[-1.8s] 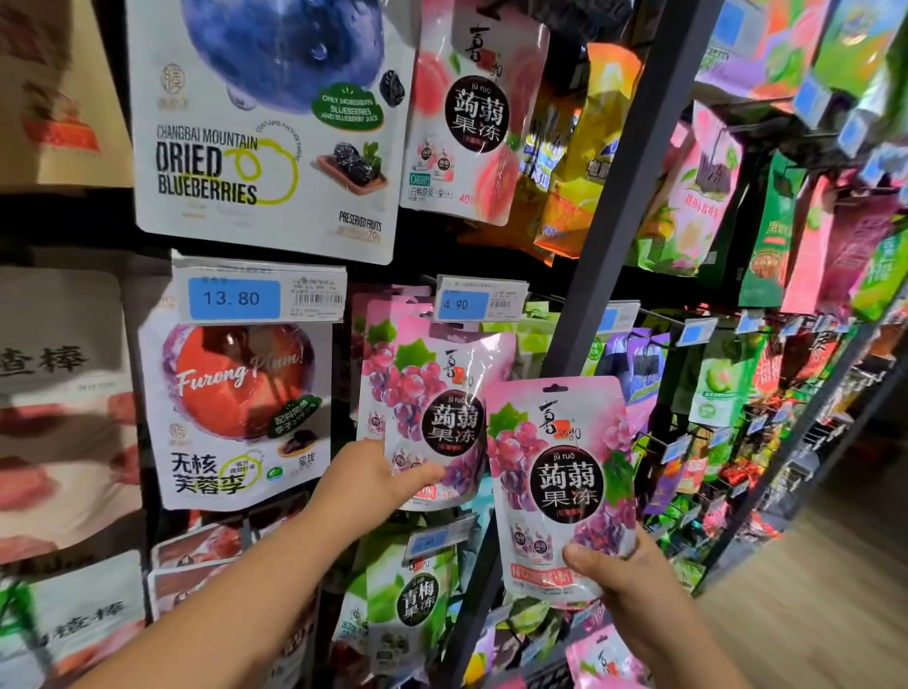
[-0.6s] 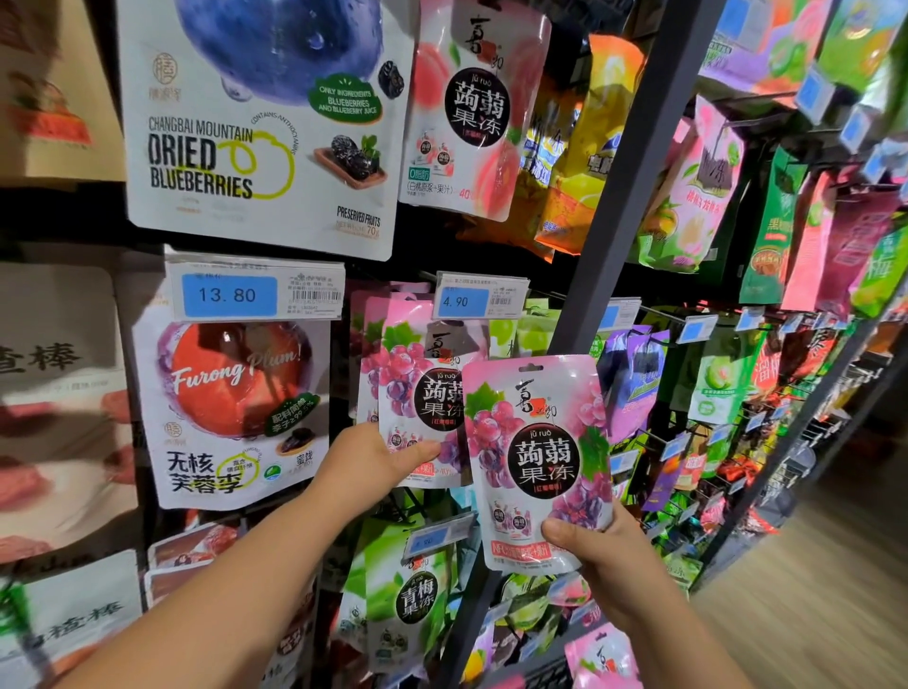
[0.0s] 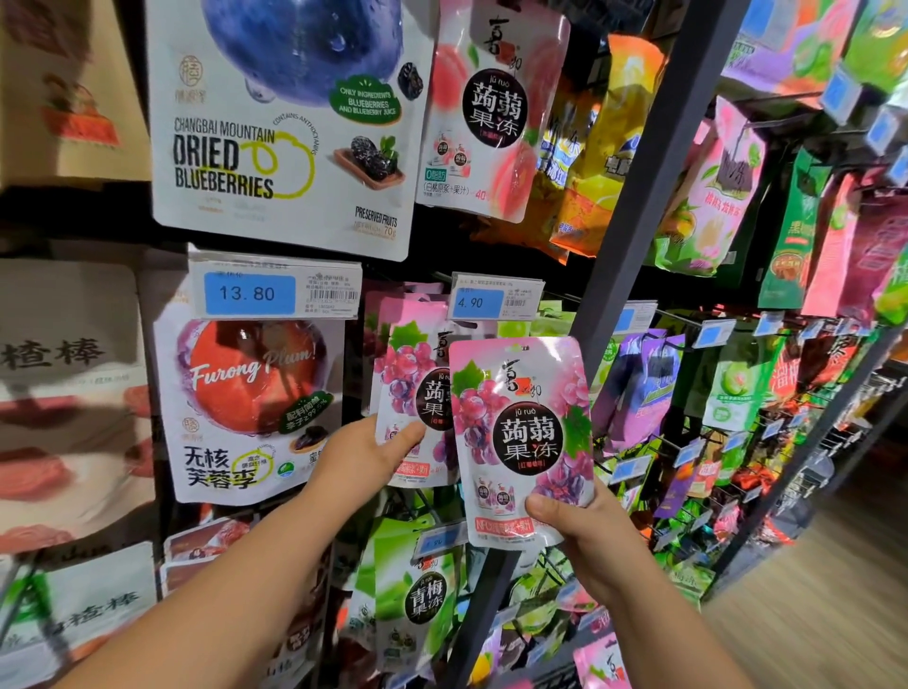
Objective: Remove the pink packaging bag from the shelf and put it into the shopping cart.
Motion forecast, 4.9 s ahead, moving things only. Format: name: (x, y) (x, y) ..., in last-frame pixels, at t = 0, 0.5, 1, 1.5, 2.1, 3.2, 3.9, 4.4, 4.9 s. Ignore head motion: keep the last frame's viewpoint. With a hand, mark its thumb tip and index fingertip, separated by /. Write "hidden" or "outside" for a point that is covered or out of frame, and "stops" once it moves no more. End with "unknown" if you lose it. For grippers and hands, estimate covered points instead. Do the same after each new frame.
pink grape jelly pouch: (418, 405) (389, 368) (389, 368) hidden hidden hidden hidden hidden hidden
pink grape jelly pouch: (525, 440) (486, 415) (458, 401) (433, 383) stops
left hand: (418, 421)/(409, 434) (470, 440)/(431, 405) (463, 429)/(414, 398) (426, 398)/(391, 385) (423, 446)/(403, 456) outside outside outside outside
right hand: (520, 522)/(513, 468) (478, 487)/(479, 440) (489, 415)/(467, 427) (457, 393)/(439, 413) (475, 443)/(465, 464) outside outside outside outside

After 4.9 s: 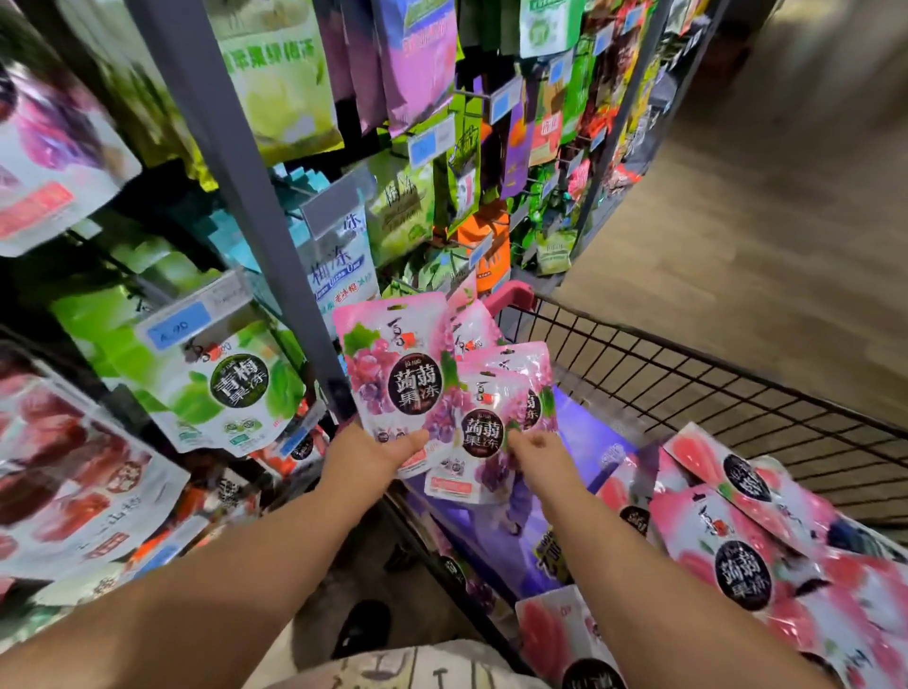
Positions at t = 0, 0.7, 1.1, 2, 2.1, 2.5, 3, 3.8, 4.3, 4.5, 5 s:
pink grape jelly pouch: (404, 381) (386, 384) (364, 389) (62, 271) (24, 258) outside outside outside outside hidden hidden
pink grape jelly pouch: (480, 433) (480, 432) (495, 417) (254, 281) (232, 272) (204, 188) (195, 160) (70, 136) (43, 119) stops
left hand: (427, 430)/(409, 415) (412, 436)/(398, 413) (393, 438)/(383, 419) (203, 333)/(164, 337) (176, 320)/(148, 331) outside outside outside outside outside outside
right hand: (506, 427)/(513, 448) (474, 469)/(492, 474) (519, 442)/(514, 444) (260, 316)/(291, 277) (215, 342)/(267, 239) (127, 266)/(247, 150) (177, 227)/(193, 113) outside/(25, 61) outside outside outside/(29, 113)

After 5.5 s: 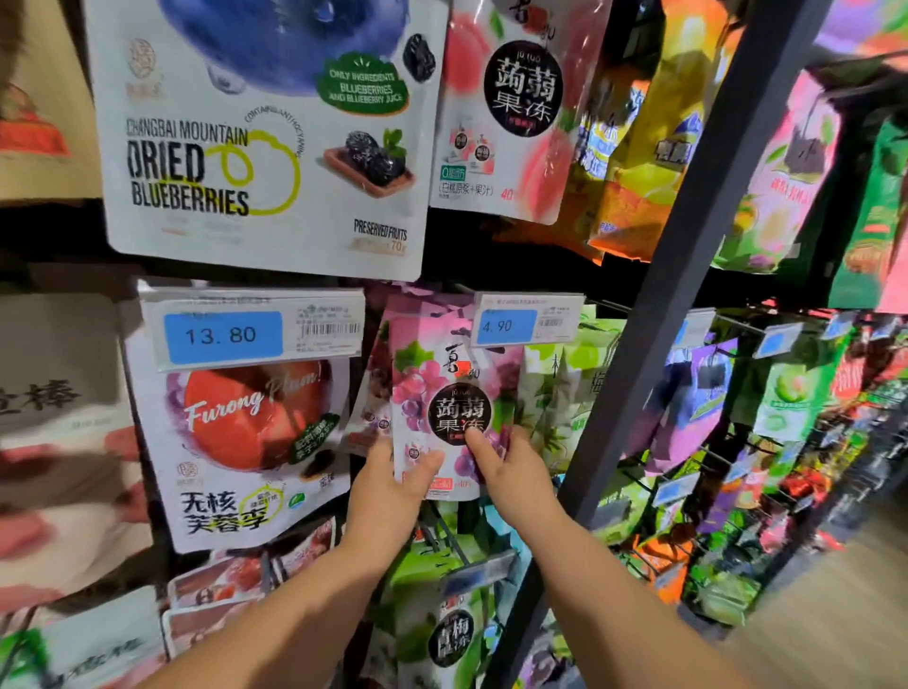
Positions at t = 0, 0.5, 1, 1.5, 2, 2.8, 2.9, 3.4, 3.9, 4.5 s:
pink grape jelly pouch: (454, 412) (531, 487) stops
left hand: (439, 450)/(421, 433) (482, 562)/(460, 578) outside outside outside outside outside outside outside outside
right hand: (469, 428)/(487, 442) (535, 555)/(526, 567) outside outside outside outside outside outside outside outside

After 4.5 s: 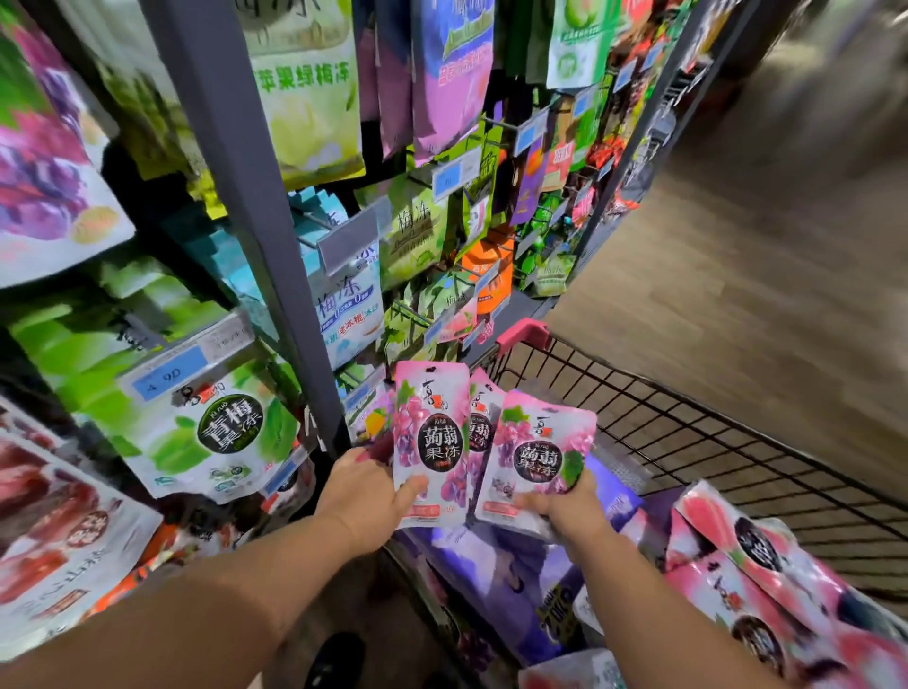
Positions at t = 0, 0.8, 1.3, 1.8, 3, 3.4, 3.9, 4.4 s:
pink grape jelly pouch: (433, 442) (233, 404) hidden hidden hidden hidden hidden hidden
pink grape jelly pouch: (535, 463) (446, 349) (220, 250) outside outside outside outside outside
left hand: (435, 469)/(406, 479) (312, 415)/(288, 468) outside/(26, 418) outside outside outside outside outside
right hand: (503, 503)/(553, 480) (452, 427)/(473, 345) (266, 377)/(332, 227) (149, 330)/(171, 163) outside/(44, 144) outside outside (22, 86)/(59, 118)

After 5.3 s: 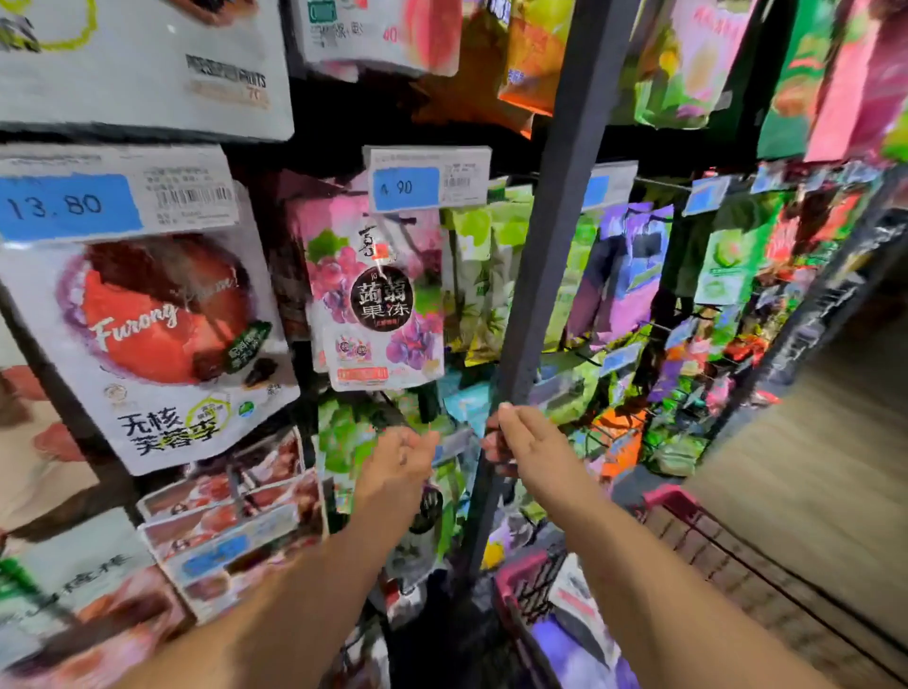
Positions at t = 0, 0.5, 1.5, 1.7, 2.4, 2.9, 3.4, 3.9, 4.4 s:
pink grape jelly pouch: (579, 604) (579, 604) (608, 591) (610, 600) (758, 672) outside (682, 688) (654, 656) (659, 668)
left hand: (432, 431)/(426, 452) (584, 600)/(550, 606) (561, 603)/(541, 576) (560, 603)/(541, 579) outside outside (650, 652)/(629, 631) (645, 626)/(624, 678) (649, 632)/outside
right hand: (498, 404)/(488, 430) (657, 597)/(647, 623) (582, 596)/(620, 634) (588, 624)/(596, 632) outside outside outside outside outside

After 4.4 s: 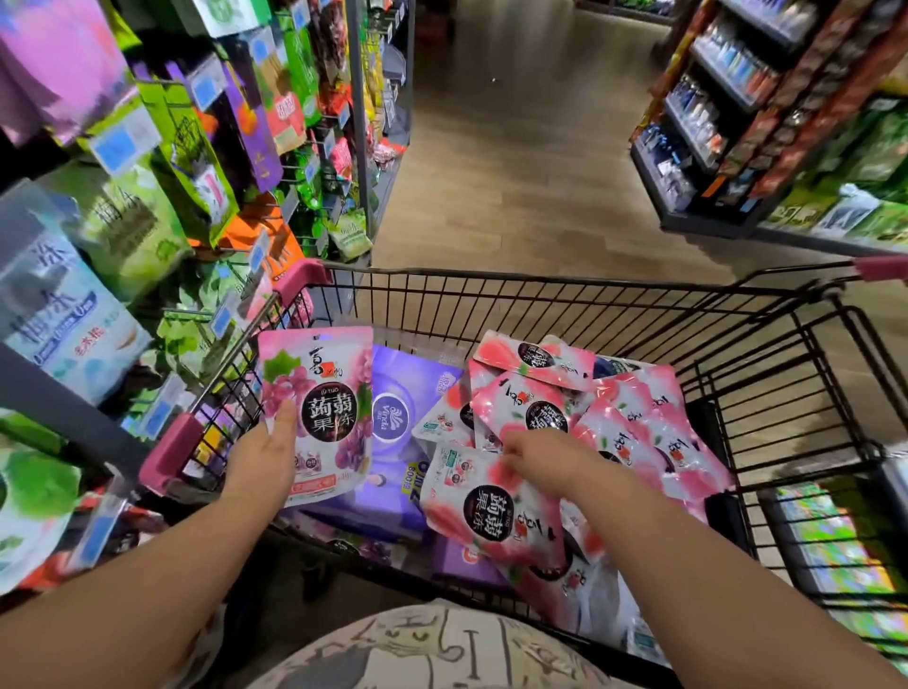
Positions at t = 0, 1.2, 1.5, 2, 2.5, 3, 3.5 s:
pink grape jelly pouch: (321, 412) (307, 401) (236, 393) (205, 415) stops
pink peach jelly pouch: (490, 509) (513, 414) (479, 420) (474, 407) stops
left hand: (286, 396)/(294, 453) (268, 395)/(285, 441) (187, 400)/(213, 454) (165, 410)/(176, 449) (167, 419)/(178, 444) stops
right hand: (501, 456)/(504, 462) (520, 353)/(514, 342) (465, 379)/(468, 348) (380, 536)/(384, 548) (370, 549)/(365, 556) (398, 562)/(391, 566) (362, 553)/(361, 555)

